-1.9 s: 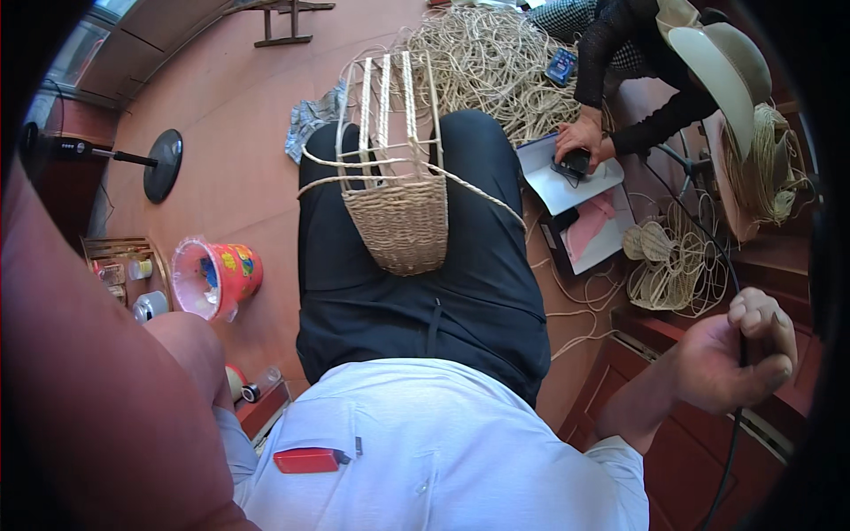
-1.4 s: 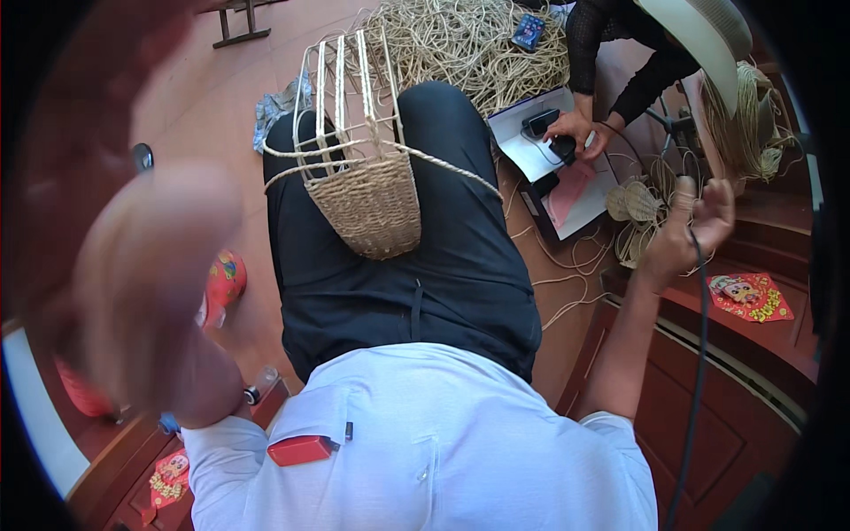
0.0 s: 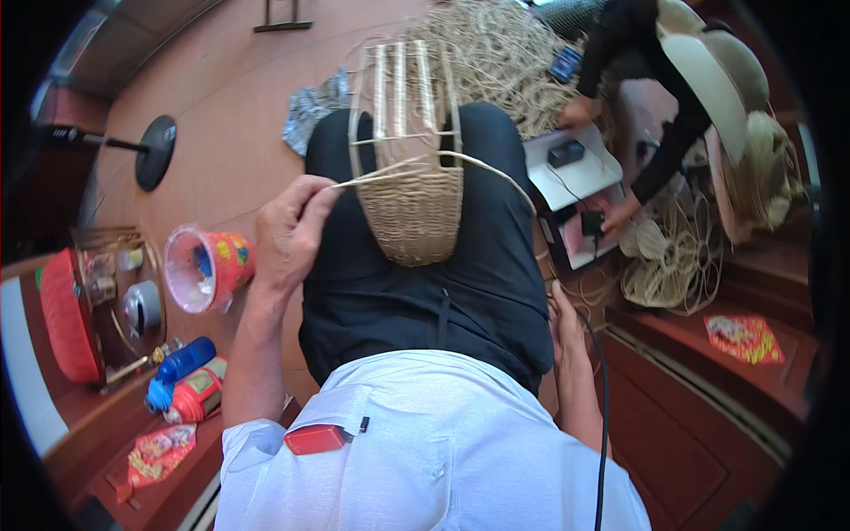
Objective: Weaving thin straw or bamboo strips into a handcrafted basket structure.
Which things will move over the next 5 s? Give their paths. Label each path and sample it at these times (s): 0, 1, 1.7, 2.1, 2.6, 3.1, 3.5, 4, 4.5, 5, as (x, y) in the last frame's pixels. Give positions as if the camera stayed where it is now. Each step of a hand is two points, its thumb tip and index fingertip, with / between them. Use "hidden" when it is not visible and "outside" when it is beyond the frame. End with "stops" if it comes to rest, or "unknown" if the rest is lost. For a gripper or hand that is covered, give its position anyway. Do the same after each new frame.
partly woven straw basket: (409, 173) (409, 173) (406, 160) (406, 163) (403, 148) (404, 150) (405, 158) (413, 141) (411, 141) (406, 138)
twisted straw weaving cord: (352, 182) (345, 176) (342, 174) (381, 105) (358, 113) (320, 132) (363, 155) (262, 202) (260, 179) (235, 157)
black cable: (602, 372) (620, 384) (608, 378) stops
left hand: (330, 189)/(334, 195) (316, 186)/(315, 181) (318, 179)/(311, 175) (370, 55)/(364, 39) (372, 173)/(348, 105) (371, 170)/(359, 106) (358, 173)/(337, 138) (175, 196)/(175, 183) (165, 166)/(168, 152) (157, 166)/(157, 168)
right hand: (557, 281)/(531, 290) (609, 236)/(592, 223) (417, 211)/(402, 172) (406, 218)/(398, 169) (394, 204)/(393, 181) (398, 201)/(395, 183) (406, 198)/(399, 172) (368, 188)/(382, 187) (354, 187)/(371, 190) (345, 188)/(364, 190)

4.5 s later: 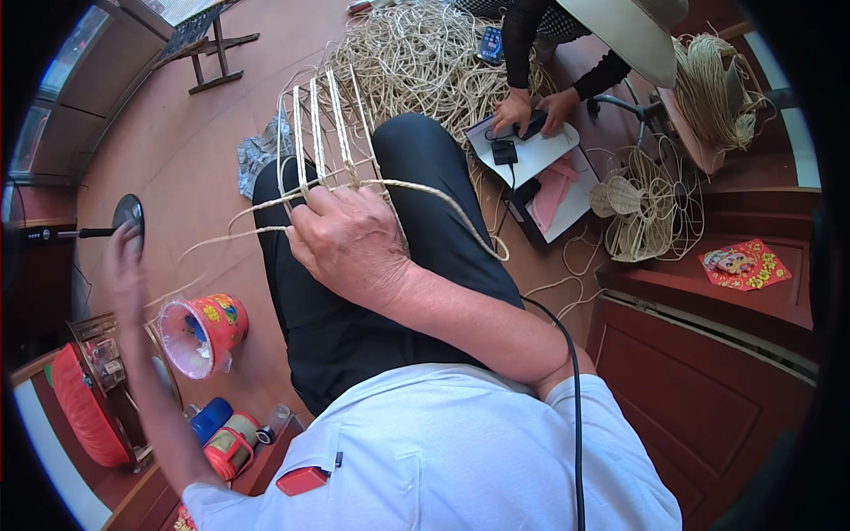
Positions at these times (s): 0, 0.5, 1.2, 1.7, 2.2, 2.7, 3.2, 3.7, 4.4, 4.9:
partly woven straw basket: (335, 173) (324, 171) (321, 171) (317, 169) (319, 170) (319, 171) (323, 173) (322, 175) (323, 173) (323, 164)
twisted straw weaving cord: (212, 242) (184, 226) (194, 223) (227, 232) (251, 238) (255, 237) (240, 250) stops
left hand: (123, 254)/(121, 239) (115, 256)/(116, 257) (141, 252)/(147, 259) (268, 253)/(259, 232) (284, 246)/(274, 228) (286, 243)/(278, 229) (290, 243)/(284, 231) (292, 243)/(286, 235) (288, 246)/(289, 230) (293, 257)/(293, 228)

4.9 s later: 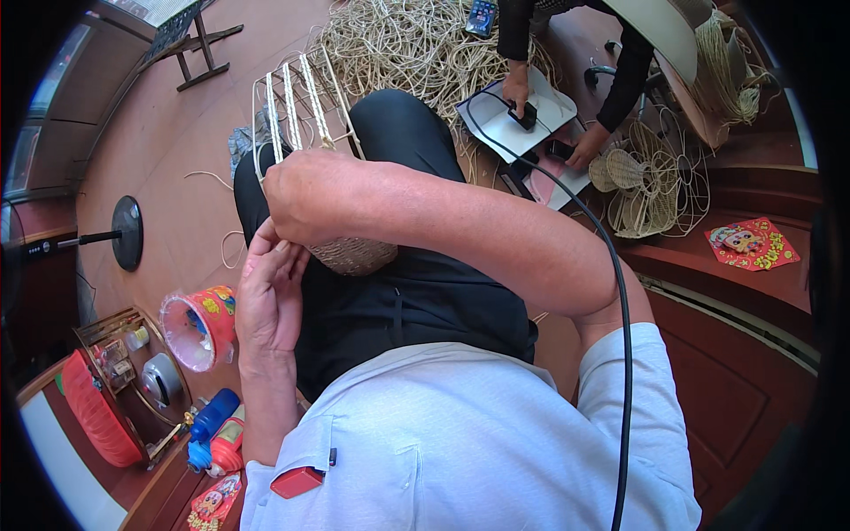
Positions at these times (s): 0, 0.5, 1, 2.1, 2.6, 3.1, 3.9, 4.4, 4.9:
partly woven straw basket: (313, 146) (312, 148) (310, 149) (318, 161) (314, 163) (310, 168) (312, 168) (312, 160) (306, 162)
twisted straw weaving cord: (232, 239) (230, 239) (230, 236) (295, 230) (291, 233) (307, 199) (296, 202) (287, 192) (272, 230)
left hand: (283, 240)/(284, 211) (293, 243)/(290, 212) (281, 235)/(285, 221) (282, 200)/(302, 181) (282, 202)/(301, 165) (284, 200)/(301, 162) (284, 209)/(306, 164) (287, 206)/(290, 151) (263, 220)/(248, 178)
right hand: (289, 230)/(300, 210) (297, 234)/(309, 214) (292, 222)/(295, 209) (304, 198)/(303, 187) (311, 204)/(308, 196) (324, 200)/(310, 189) (321, 208)/(309, 198) (303, 193)/(299, 184) (286, 207)/(301, 196)

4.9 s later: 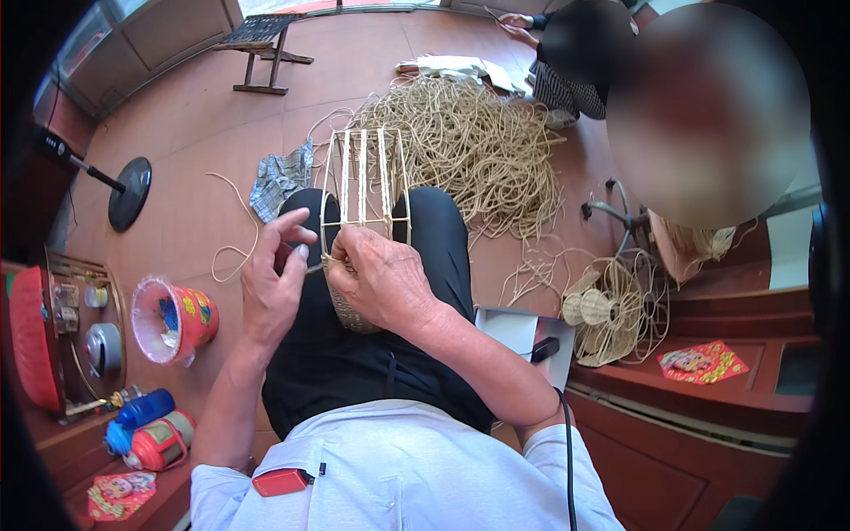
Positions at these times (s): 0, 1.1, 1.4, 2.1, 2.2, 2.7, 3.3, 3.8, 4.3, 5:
partly woven straw basket: (365, 226) (369, 245) (374, 241) (370, 230) (371, 226) (375, 253) (385, 243) stops
twisted straw weaving cord: (313, 268) (328, 286) (338, 277) (337, 278) (339, 277) (346, 302) (272, 277) (256, 281) (250, 275) (257, 271)
white and blue cardboard box: (529, 352) (529, 352) (529, 352) (529, 352) (529, 352) (529, 352) (529, 352) (530, 348) (519, 354) (495, 398)
left hand: (307, 257)/(310, 216) (332, 263)/(343, 266) (340, 257)/(353, 258) (342, 264)/(356, 263) (344, 262)/(356, 262) (349, 285)/(363, 284) (287, 241)/(309, 253) (273, 243)/(290, 256) (269, 239)/(283, 253) (277, 237)/(289, 253)
right hand: (335, 255)/(349, 252) (615, 82)/(598, 102) (555, 193)/(544, 201) (465, 290)/(465, 277) (474, 295)/(474, 282) (409, 369)/(410, 360) (529, 356)/(531, 355) (520, 328)/(523, 309) (521, 328)/(527, 319) (498, 370)/(503, 368)

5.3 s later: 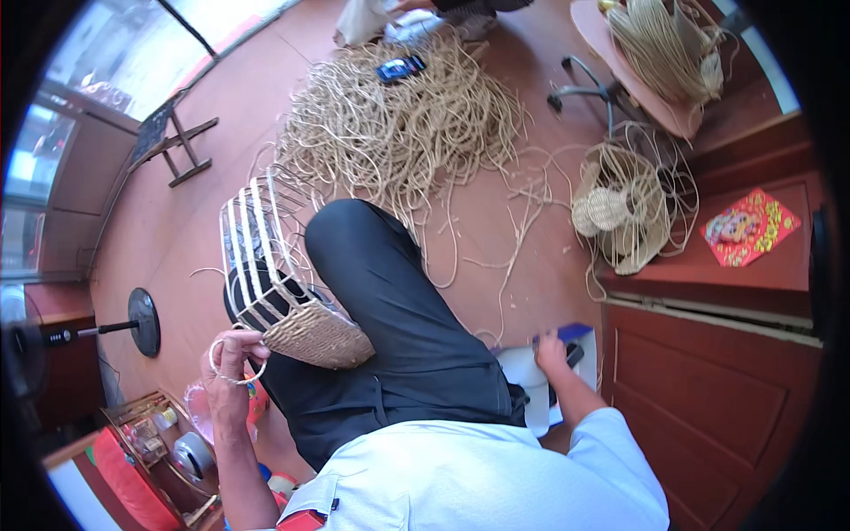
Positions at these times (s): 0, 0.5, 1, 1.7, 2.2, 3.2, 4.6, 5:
partly woven straw basket: (286, 285) (284, 292) (282, 313) (282, 283) (280, 274) (286, 261) stops
twisted straw weaving cord: (234, 372) (250, 361) (223, 363) (208, 379) (228, 350) (236, 359) (240, 371) (241, 377)
white and blue cardboard box: (545, 376) (568, 374) (578, 363) (578, 363) (578, 363) (578, 363) hidden hidden
left hand: (225, 336)/(252, 337) (231, 330)/(258, 325) (162, 366)/(185, 364) (111, 461)/(108, 449) (138, 405)/(132, 397) (166, 388)/(157, 376) (287, 341)/(287, 339) (290, 330)/(285, 321)
right hand: (537, 345)/(539, 339) (535, 350)/(537, 347) (340, 286)/(332, 278) (265, 332)/(260, 314) (271, 324)/(268, 309) (271, 321)/(275, 310) (271, 324)/(259, 313) (270, 329)/(260, 317)

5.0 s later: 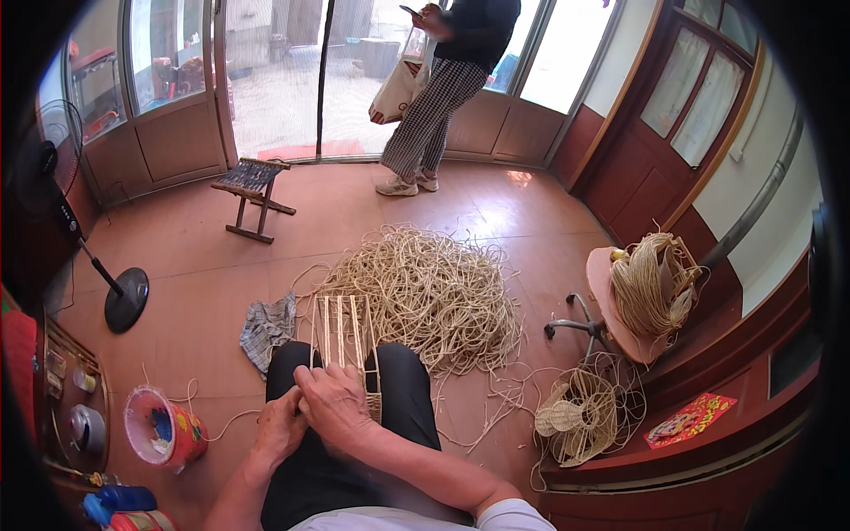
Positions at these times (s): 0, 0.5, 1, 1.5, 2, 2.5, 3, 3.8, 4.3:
partly woven straw basket: (345, 361) (347, 362) (345, 362) (346, 362) (345, 362) (345, 364) (347, 365) (344, 375) (344, 390)
twisted straw weaving cord: (242, 414) (245, 417) (284, 433) (285, 426) (297, 418) (304, 417) (308, 414) (304, 421) (378, 389)
left hand: (309, 407)/(309, 399) (314, 401)/(312, 392) (315, 403)/(316, 391) (312, 378)/(318, 379) (304, 378)/(311, 366) (311, 386)/(316, 363) (311, 385)/(317, 363) (310, 387)/(310, 368) (308, 396)/(309, 388)
right hand: (304, 396)/(306, 383) (306, 396)/(308, 383) (305, 397)/(308, 384) (307, 392)/(308, 375) (310, 392)/(310, 376) (312, 397)/(310, 378) (316, 396)/(311, 375) (324, 405)/(314, 394) (402, 395)/(400, 385)

